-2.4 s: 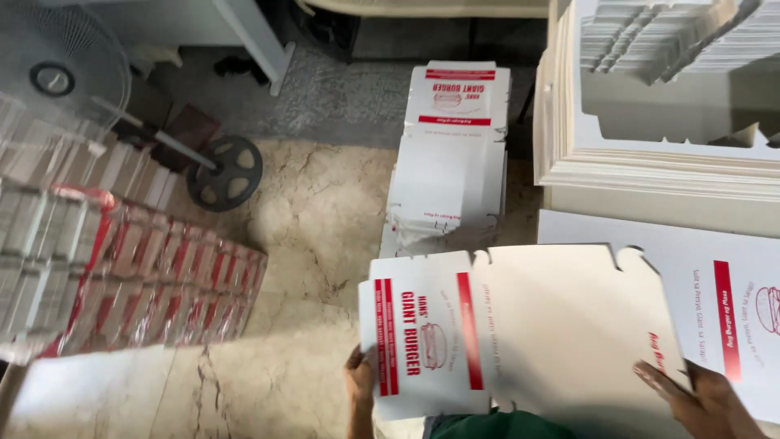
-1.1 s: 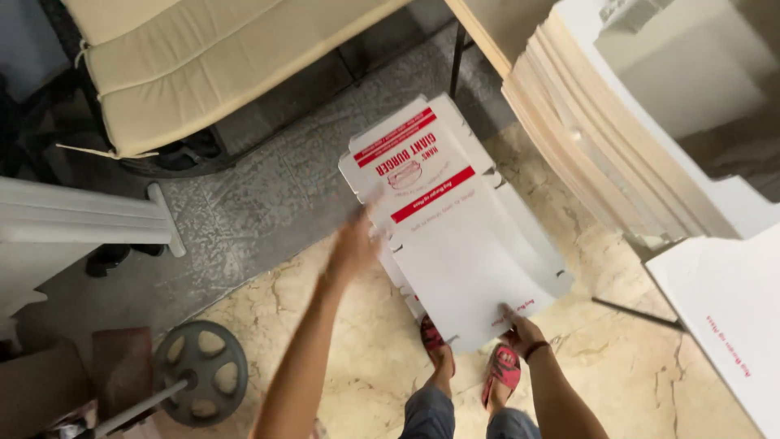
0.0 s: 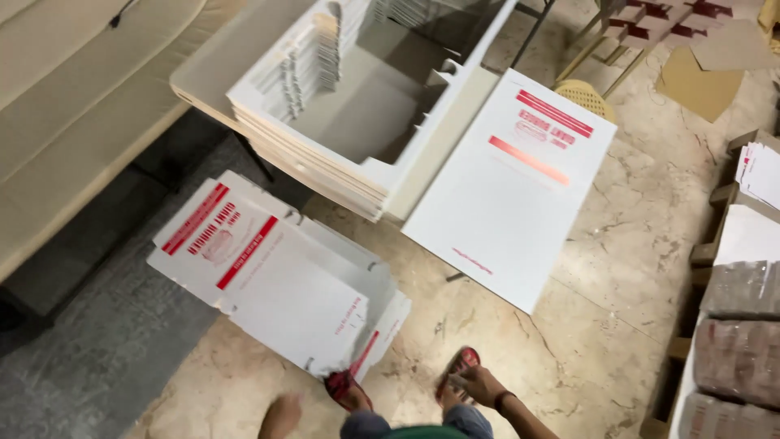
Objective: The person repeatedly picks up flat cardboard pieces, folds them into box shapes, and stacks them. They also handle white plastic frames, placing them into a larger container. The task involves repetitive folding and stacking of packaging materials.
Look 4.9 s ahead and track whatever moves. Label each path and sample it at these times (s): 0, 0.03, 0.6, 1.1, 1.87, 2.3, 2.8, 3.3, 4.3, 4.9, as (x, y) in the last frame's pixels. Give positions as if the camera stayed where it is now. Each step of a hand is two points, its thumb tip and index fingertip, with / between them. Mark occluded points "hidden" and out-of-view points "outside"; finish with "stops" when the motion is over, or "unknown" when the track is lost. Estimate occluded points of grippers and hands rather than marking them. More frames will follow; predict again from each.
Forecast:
rectangular printed burger box sheets: (512, 189) (512, 189) (512, 189) (527, 180) (523, 168) (522, 170) (512, 180) (523, 165) (533, 153) (514, 167)
left hand: (290, 364)/(292, 361) (312, 364)/(312, 356) (472, 283)/(461, 278) (484, 281)/(472, 283) (512, 284)/(499, 296) (508, 288)/(500, 290) (508, 285)/(491, 298) (526, 232)/(496, 243) (592, 112)/(551, 100) (515, 93)/(491, 73)
right hand: (451, 375)/(460, 388) (467, 381)/(472, 393) unknown

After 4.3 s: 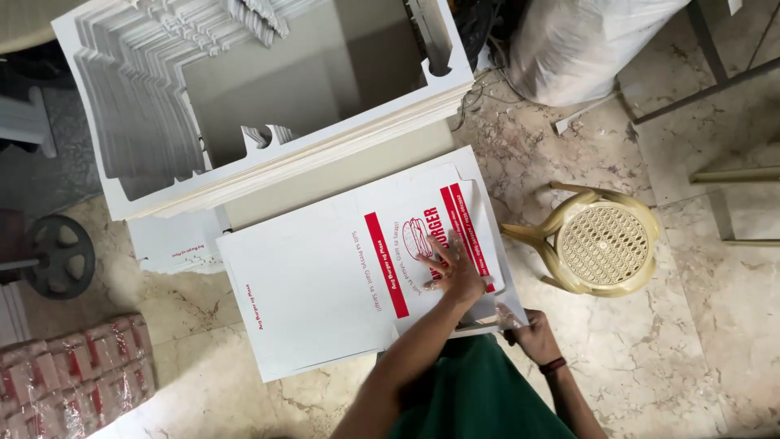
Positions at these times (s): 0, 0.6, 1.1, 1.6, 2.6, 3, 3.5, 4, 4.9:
rectangular printed burger box sheets: (363, 268) (359, 259) (364, 261) (376, 260) (361, 246) (365, 248) (376, 268) stops
left hand: (478, 280)/(454, 229) (431, 187)/(425, 144) (439, 225)/(451, 187) (452, 235)/(461, 190) (364, 319)/(407, 319) (357, 324)/(402, 322) (377, 342)/(417, 336) (374, 330)/(412, 318) (379, 328)/(408, 309)
right hand: (500, 311)/(505, 336) (458, 161)/(474, 178) (442, 170)/(468, 181) (436, 167)/(469, 163) (390, 327)/(395, 332) (390, 322)/(391, 336) (395, 343)/(395, 354) (392, 334)/(396, 339) (397, 332)/(406, 335)

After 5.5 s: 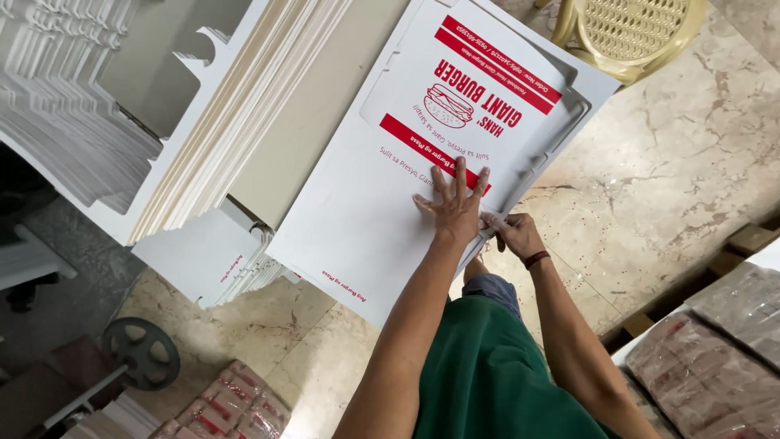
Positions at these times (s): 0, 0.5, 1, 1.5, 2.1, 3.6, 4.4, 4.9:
rectangular printed burger box sheets: (424, 165) (422, 168) (426, 176) (424, 168) (427, 173) (422, 181) (421, 181) (434, 182)
left hand: (472, 220)/(486, 171) (468, 221)/(486, 170) (463, 238)/(482, 185) (457, 231)/(461, 183) (452, 233)/(465, 185) (392, 327)/(401, 272) (380, 318)/(403, 270) (386, 301)/(410, 271)
right hand: (486, 214)/(495, 241) (485, 216)/(493, 244) (477, 221)/(485, 243) (484, 231)/(487, 247) (474, 225)/(487, 236) (405, 329)/(417, 333) (392, 323)/(397, 350) (381, 337)/(383, 331)

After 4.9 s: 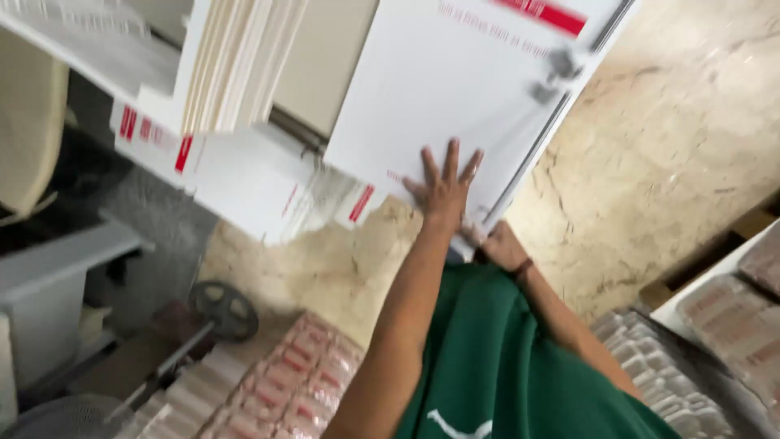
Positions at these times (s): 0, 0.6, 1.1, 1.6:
rectangular printed burger box sheets: (500, 43) (480, 62) (483, 64) (493, 55)
left hand: (456, 208)/(480, 168) (428, 214)/(407, 144) (430, 209)/(409, 144) (370, 171)/(354, 164)
right hand: (458, 241)/(458, 240) (446, 258)/(439, 258) (459, 259)/(461, 269) (514, 207)/(518, 220)

